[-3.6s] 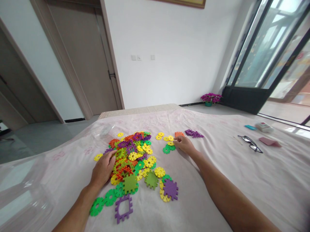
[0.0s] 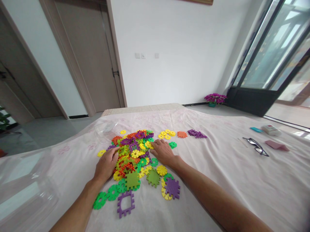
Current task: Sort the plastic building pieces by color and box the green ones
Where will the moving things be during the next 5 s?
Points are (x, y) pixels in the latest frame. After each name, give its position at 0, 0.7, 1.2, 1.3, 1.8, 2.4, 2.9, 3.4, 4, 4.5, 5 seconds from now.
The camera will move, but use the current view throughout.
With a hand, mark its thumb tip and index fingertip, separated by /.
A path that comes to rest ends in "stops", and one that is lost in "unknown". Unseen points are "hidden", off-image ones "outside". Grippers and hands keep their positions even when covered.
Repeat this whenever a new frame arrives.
yellow snowflake disc: (151, 146) (149, 144) (151, 139) (155, 137) (160, 136) (161, 136) (161, 136) (161, 136) (161, 136) hidden hidden
right hand: (151, 150)/(151, 146) (149, 148)/(149, 144) (154, 140)/(155, 144) (157, 138)/(157, 141) (159, 141)/(156, 140) (151, 150)/(146, 146) (154, 151)/(148, 150) (151, 151)/(148, 151) (154, 151)/(149, 151) (154, 151)/(149, 151) unknown

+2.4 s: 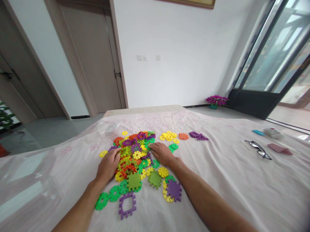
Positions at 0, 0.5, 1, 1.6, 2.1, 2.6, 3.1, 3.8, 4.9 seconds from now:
green snowflake disc: hidden hidden hidden hidden hidden hidden (153, 155) (155, 154) (166, 146)

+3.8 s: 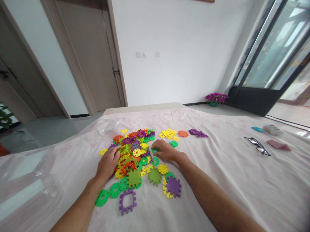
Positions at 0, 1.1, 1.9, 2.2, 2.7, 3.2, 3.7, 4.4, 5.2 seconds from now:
green snowflake disc: (155, 151) (166, 143) stops
right hand: (155, 154)/(152, 151) (166, 137)/(164, 139) (149, 159)/(147, 151) (151, 155)/(148, 151) (151, 155)/(149, 150) (151, 153)/(149, 150) (152, 154)/(150, 150) (145, 160)/(145, 148) (147, 163)/(145, 148)

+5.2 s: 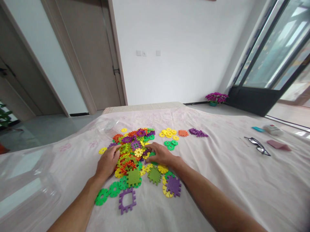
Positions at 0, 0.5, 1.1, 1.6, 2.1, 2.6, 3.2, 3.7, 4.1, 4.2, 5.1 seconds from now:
purple square window piece: hidden hidden hidden (146, 151) (145, 147) (158, 136) (195, 129) (192, 132) stops
right hand: (147, 162)/(145, 147) (159, 138)/(158, 138) (151, 149)/(149, 145) (147, 155)/(145, 149) (148, 147)/(146, 147) (162, 134)/(159, 135) (193, 129)/(195, 131) (173, 132)/(171, 130) (151, 150)/(149, 144) (149, 154)/(147, 145) (155, 148)/(150, 145)

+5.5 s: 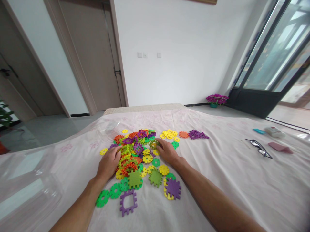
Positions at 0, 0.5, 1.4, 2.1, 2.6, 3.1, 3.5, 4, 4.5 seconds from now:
right hand: (158, 147)/(154, 139) (158, 146)/(154, 140) (159, 147)/(155, 139) (156, 146)/(152, 141) (154, 148)/(150, 147) (154, 148)/(151, 147) (155, 146)/(153, 146) (154, 151)/(152, 149) (155, 150)/(155, 151)

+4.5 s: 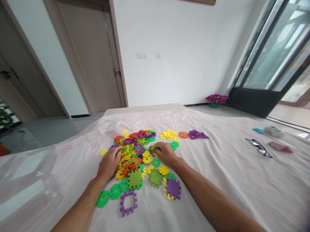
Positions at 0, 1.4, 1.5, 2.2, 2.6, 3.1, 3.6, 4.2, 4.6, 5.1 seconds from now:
olive green square frame piece: (153, 148) (153, 148) (153, 148) (153, 148) (152, 148) (159, 139) (168, 132) (173, 132) (162, 145) (159, 148)
yellow snowflake disc: hidden hidden hidden (153, 149) (153, 149) (159, 140) (169, 134) (174, 134) (171, 130) (170, 133)
right hand: (155, 150)/(155, 151) (155, 151)/(154, 150) (155, 150)/(154, 150) (155, 151)/(154, 151) (155, 151)/(154, 151) (159, 143)/(160, 143) (166, 135)/(167, 136) (175, 135)/(175, 132) (177, 134)/(177, 128) (157, 153)/(154, 148)

